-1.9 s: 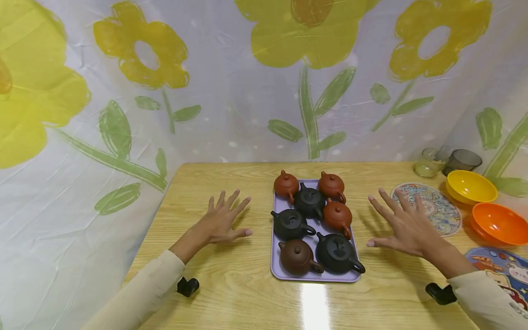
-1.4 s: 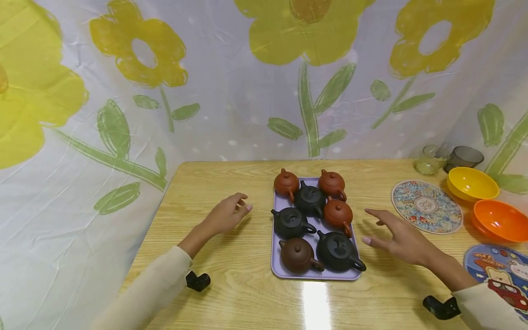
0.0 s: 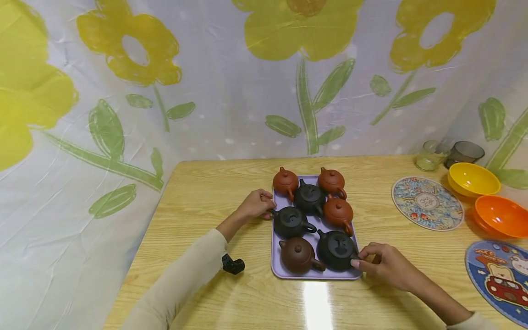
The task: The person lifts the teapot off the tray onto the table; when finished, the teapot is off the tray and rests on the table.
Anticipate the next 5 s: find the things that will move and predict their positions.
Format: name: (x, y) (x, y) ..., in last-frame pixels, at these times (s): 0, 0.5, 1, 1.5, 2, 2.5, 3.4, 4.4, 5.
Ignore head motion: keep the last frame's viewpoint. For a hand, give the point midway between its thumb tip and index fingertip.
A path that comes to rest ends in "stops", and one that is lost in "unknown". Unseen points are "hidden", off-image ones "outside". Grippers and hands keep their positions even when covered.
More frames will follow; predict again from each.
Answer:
large black teapot: (337, 250) (337, 250) (338, 253) (346, 239) (352, 216) (354, 204) (358, 177) (350, 170) (348, 168)
right hand: (347, 262) (346, 258) (348, 254) (358, 238) (367, 215) (368, 202) (366, 174) (356, 166) (356, 165)

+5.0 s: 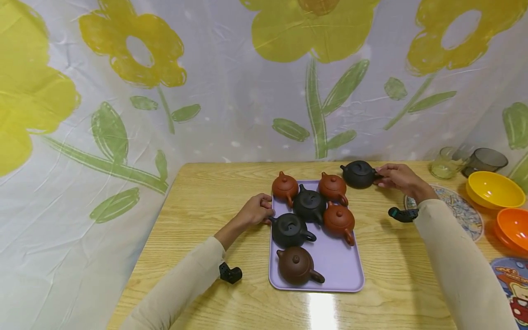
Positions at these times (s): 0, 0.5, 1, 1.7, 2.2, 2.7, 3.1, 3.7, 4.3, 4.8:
right hand: (366, 171) (367, 170) (367, 169) (380, 163) (381, 175) (356, 214) (343, 234) (338, 237) (338, 238) (342, 237)

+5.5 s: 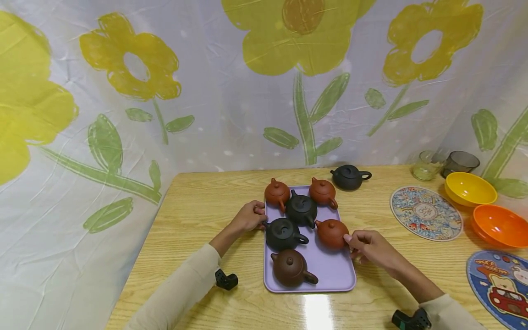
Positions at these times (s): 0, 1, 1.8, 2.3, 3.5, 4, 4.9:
red clay teapot: (332, 234) (356, 211) (359, 201) (356, 199) stops
right hand: (340, 242) (367, 213) (367, 199) (364, 198) (374, 187) (348, 226) (302, 277)

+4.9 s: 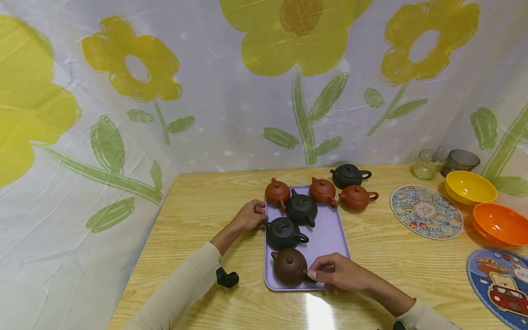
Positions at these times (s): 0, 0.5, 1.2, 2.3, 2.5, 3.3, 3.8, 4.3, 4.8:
brown clay teapot: (290, 267) (290, 267) (294, 268) (353, 240) (360, 232) (363, 223) stops
right hand: (302, 275) (301, 273) (308, 272) (364, 237) (370, 229) (373, 218) (371, 219) (371, 219) (377, 206)

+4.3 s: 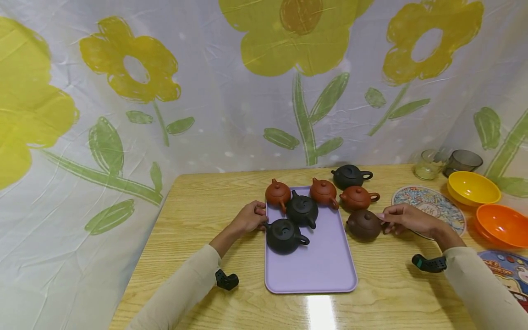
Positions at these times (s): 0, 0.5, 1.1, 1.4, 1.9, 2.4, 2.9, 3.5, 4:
black teapot: (284, 236) (284, 236) (284, 236) (284, 236) (284, 236) (283, 237) (284, 240) (288, 248) (308, 264)
right hand: (372, 220) (378, 207) (354, 216) (321, 234) (299, 237) (292, 241) (293, 245) (303, 253) (326, 264)

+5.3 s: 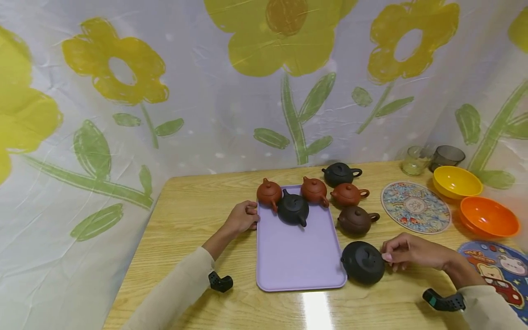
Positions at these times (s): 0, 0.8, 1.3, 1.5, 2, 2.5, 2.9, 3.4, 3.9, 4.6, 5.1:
red clay teapot: (346, 195) (346, 195) (346, 195) (346, 195) (346, 195) (346, 195) (346, 195) (346, 195) (346, 195) (346, 195) (331, 196)
brown clay teapot: (355, 220) (355, 220) (355, 220) (355, 220) (355, 220) (355, 220) (355, 220) (355, 220) (346, 222) (339, 225) (339, 225)
black teapot: (363, 262) (364, 262) (364, 262) (365, 262) (363, 261) (361, 262) (354, 263) (348, 261) stops
lavender tray: (299, 237) (282, 232) stops
left hand: (254, 210) (238, 208) stops
right hand: (379, 258) (379, 256) (380, 256) (380, 256) (378, 255) (376, 255) (369, 254) (377, 214) (358, 215) (359, 193) (340, 194)

